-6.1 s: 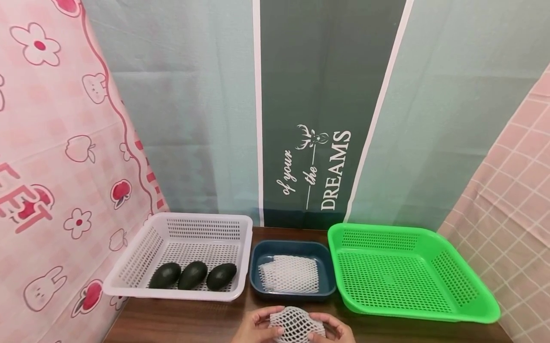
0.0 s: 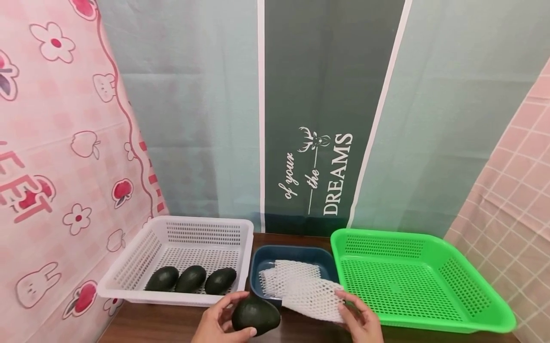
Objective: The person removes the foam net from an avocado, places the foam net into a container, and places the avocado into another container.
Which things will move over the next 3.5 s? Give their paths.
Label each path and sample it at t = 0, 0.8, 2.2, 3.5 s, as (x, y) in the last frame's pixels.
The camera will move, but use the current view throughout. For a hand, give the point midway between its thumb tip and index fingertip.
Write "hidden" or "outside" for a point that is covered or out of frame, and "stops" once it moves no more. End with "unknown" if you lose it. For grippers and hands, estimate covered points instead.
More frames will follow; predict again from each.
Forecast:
dark green avocado: (255, 315) (222, 265) (216, 242) (219, 257)
white foam net: (314, 298) (296, 274) (288, 276) (286, 277)
left hand: (254, 314) (225, 264) (221, 244) (225, 257)
right hand: (344, 302) (321, 272) (299, 280) (299, 282)

